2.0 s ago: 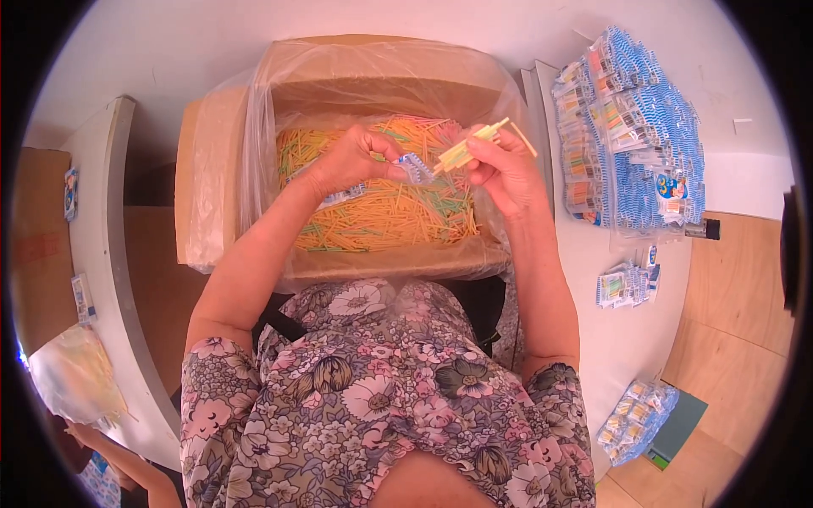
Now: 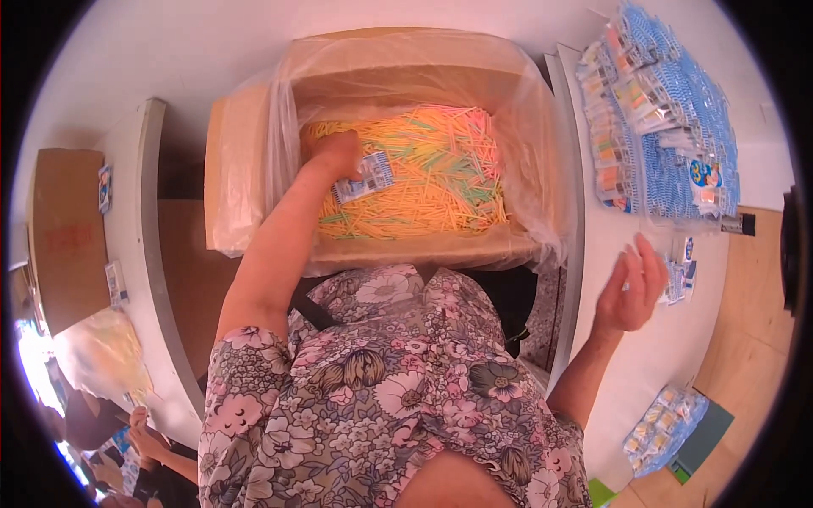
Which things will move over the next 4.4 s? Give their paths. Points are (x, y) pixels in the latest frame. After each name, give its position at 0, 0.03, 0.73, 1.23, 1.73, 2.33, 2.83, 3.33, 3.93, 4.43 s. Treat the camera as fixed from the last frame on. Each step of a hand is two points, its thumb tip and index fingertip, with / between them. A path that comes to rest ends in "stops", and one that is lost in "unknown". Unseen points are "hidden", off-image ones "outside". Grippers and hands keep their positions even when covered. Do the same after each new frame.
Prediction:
small blue-striped plastic packet: hidden hidden (370, 147) (378, 129) (397, 132) (430, 143) (430, 160) (431, 146) (440, 153) (440, 148)
bunch of yellow sticks: hidden hidden hidden hidden (456, 123) (481, 165) (463, 174) (475, 177) (478, 134) (444, 144)
left hand: (355, 172)/(349, 151) (354, 174)/(349, 152) (363, 149)/(367, 145) (371, 130)/(370, 125) (387, 132)/(387, 133) (422, 138)/(429, 141) (427, 152)/(437, 154) (418, 147)/(420, 144) (427, 157)/(435, 150) (425, 143)/(436, 143)
right hand: (632, 255)/(642, 245) (623, 250)/(630, 240) (436, 150)/(437, 145) (435, 151)/(429, 149) (451, 130)/(455, 131) (475, 165)/(476, 164) (456, 175)/(461, 180) (466, 175)/(467, 174) (467, 133)/(470, 132) (445, 147)/(449, 107)

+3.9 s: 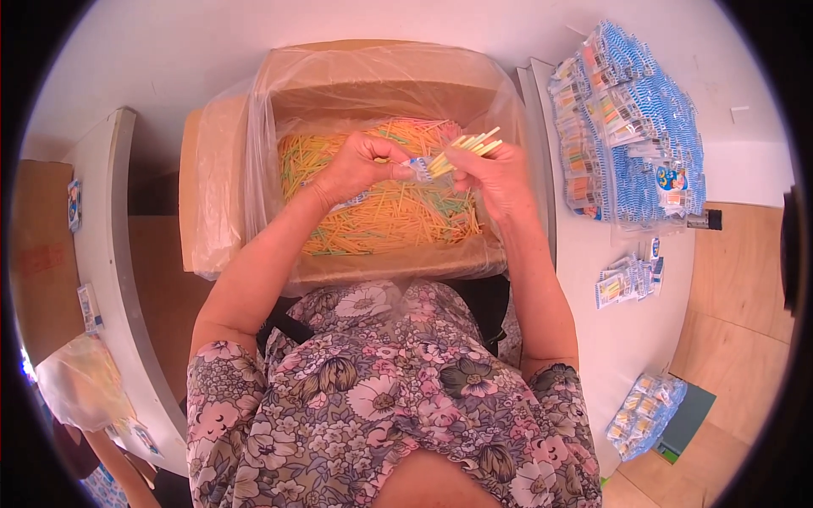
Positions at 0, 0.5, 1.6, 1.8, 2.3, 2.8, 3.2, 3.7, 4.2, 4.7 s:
small blue-striped plastic packet: (418, 169) (419, 164) (609, 286) stops
bunch of yellow sticks: (460, 152) (426, 162) hidden hidden hidden hidden hidden hidden hidden hidden
small blue-striped plastic packet: hidden hidden hidden hidden (346, 164) (370, 147) (351, 167) (395, 158) (412, 170) (396, 183)
bunch of green and yellow sticks: hidden hidden hidden hidden hidden hidden (434, 157) (457, 158) (453, 145) (466, 133)
left hand: (407, 174)/(414, 166) (406, 160)/(416, 159) (326, 190)/(329, 171) (322, 184)/(323, 168) (328, 159)/(332, 153) (362, 147)/(365, 147) (340, 156)/(339, 157) (383, 148)/(383, 152) (400, 174)/(406, 169) (391, 179)/(393, 178)
right hand: (450, 151)/(452, 150) (428, 166)/(433, 125) (638, 283)/(653, 273) (581, 257)/(586, 247) (420, 168)/(416, 167) (419, 174)/(419, 169) (426, 164)/(434, 169) (451, 160)/(453, 163) (453, 143)/(452, 141) (460, 137)/(460, 137)

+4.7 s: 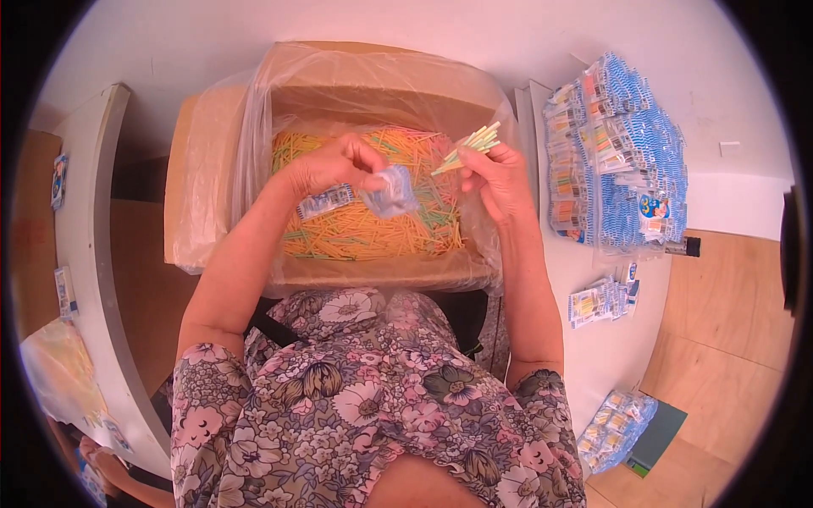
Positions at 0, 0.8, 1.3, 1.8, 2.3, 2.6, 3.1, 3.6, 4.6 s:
small blue-striped plastic packet: (390, 192) (418, 221) (418, 218) (416, 182) (419, 197) (428, 189) (421, 172) (573, 272) (563, 298)
bunch of green and yellow sticks: (465, 150) (421, 169) (426, 161) (432, 226) (452, 189) (441, 181) hidden hidden hidden
left hand: (386, 187)/(388, 187) (405, 210)/(411, 206) (401, 204)/(410, 200) (403, 184)/(406, 184) (407, 196)/(416, 191) (406, 194)/(414, 191) (407, 176)/(412, 181) (392, 178)/(400, 169) (419, 221)/(434, 201)
right hand: (459, 153)/(458, 153) (424, 169)/(421, 170) (408, 153)/(425, 159) (433, 217)/(443, 218) (442, 157)/(452, 173) (432, 157)/(443, 169) (418, 176)/(432, 149) (585, 276)/(604, 263) (622, 309)/(630, 309)

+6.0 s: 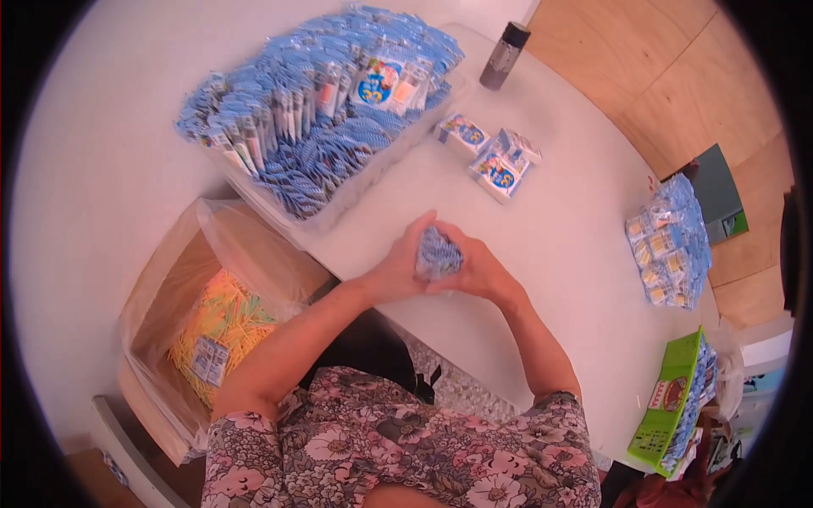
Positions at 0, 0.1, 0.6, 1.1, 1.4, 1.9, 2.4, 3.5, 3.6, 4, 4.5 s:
stack of filled blue-striped packets: (438, 253) (441, 257) (446, 232) (384, 91) (415, 83) (413, 81) (429, 79) (387, 100) (383, 101) (381, 100) (405, 91)
left hand: (437, 282)/(424, 208) (441, 289)/(435, 214) (438, 270)/(415, 193) (264, 325)/(230, 278) (202, 340)/(182, 314) (216, 355)/(199, 345) (201, 342)/(199, 335) (192, 338)/(195, 332) (193, 336)/(195, 330) (193, 333)/(196, 326) (200, 322)/(204, 311)
right hand: (434, 287)/(438, 219) (435, 291)/(437, 229) (436, 255)/(440, 217) (370, 100)/(387, 72) (383, 88)/(407, 50) (386, 92)/(407, 44) (403, 69)/(429, 30) (361, 95)/(363, 77) (365, 100)/(362, 82) (352, 104)/(355, 83) (112, 360)/(105, 348)

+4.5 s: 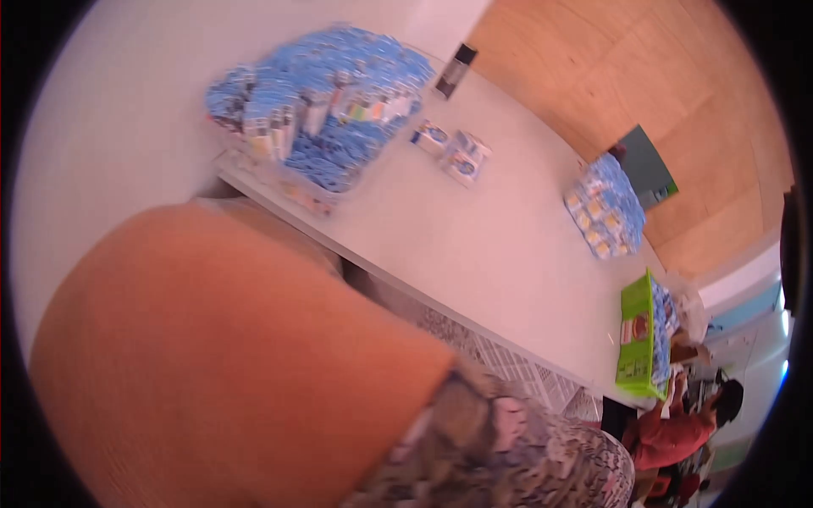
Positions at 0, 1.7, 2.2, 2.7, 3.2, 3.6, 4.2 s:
small blue-striped plastic packet: hidden (143, 356) (148, 349) (213, 360) (221, 365) (205, 362) (210, 351)
bunch of yellow sticks: hidden hidden hidden (194, 332) (193, 329) (207, 319) (253, 323)
left hand: (206, 343)/(205, 332) (151, 360)/(151, 356) (154, 353)/(157, 349) (219, 362)/(222, 359) (221, 353)/(221, 353) (206, 353)/(208, 351) (215, 358)/(210, 355)
right hand: (126, 400)/(114, 386) (220, 341)/(218, 339) (217, 336)/(217, 332) (199, 346)/(196, 343) (186, 344)/(196, 335) (182, 311)/(194, 305) (245, 332)/(252, 328)

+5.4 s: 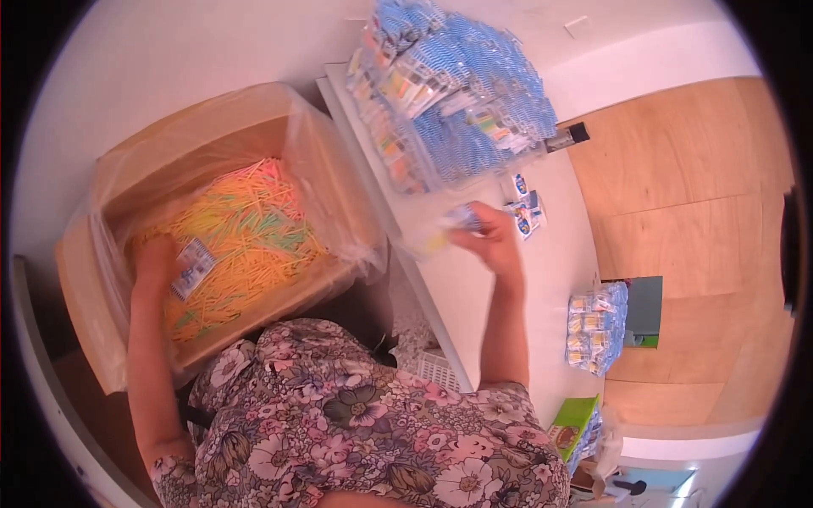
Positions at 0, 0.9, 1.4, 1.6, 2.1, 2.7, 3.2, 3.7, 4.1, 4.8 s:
small blue-striped plastic packet: (445, 231) (501, 220) stops
small blue-striped plastic packet: hidden (188, 256) (187, 209) (186, 203) (175, 203) (194, 201) (210, 237) (225, 243) (217, 223) (240, 251)
bunch of yellow sticks: hidden hidden hidden hidden (228, 190) (239, 170) (252, 147) (230, 188) (258, 171) (236, 199)
left hand: (179, 268)/(169, 258) (172, 261)/(174, 254) (180, 226)/(181, 210) (185, 212)/(183, 195) (174, 202)/(174, 185) (190, 205)/(193, 191) (206, 233)/(208, 230) (222, 242)/(224, 239) (214, 222)/(224, 209) (235, 252)/(243, 246)
right hand: (448, 226)/(445, 208) (256, 232)/(252, 225) (237, 227)/(232, 225) (239, 227)/(235, 225) (225, 203)/(229, 207) (213, 179)/(225, 194) (230, 143)/(229, 168) (223, 162)/(216, 196) (258, 137)/(254, 172) (229, 170)/(228, 201)

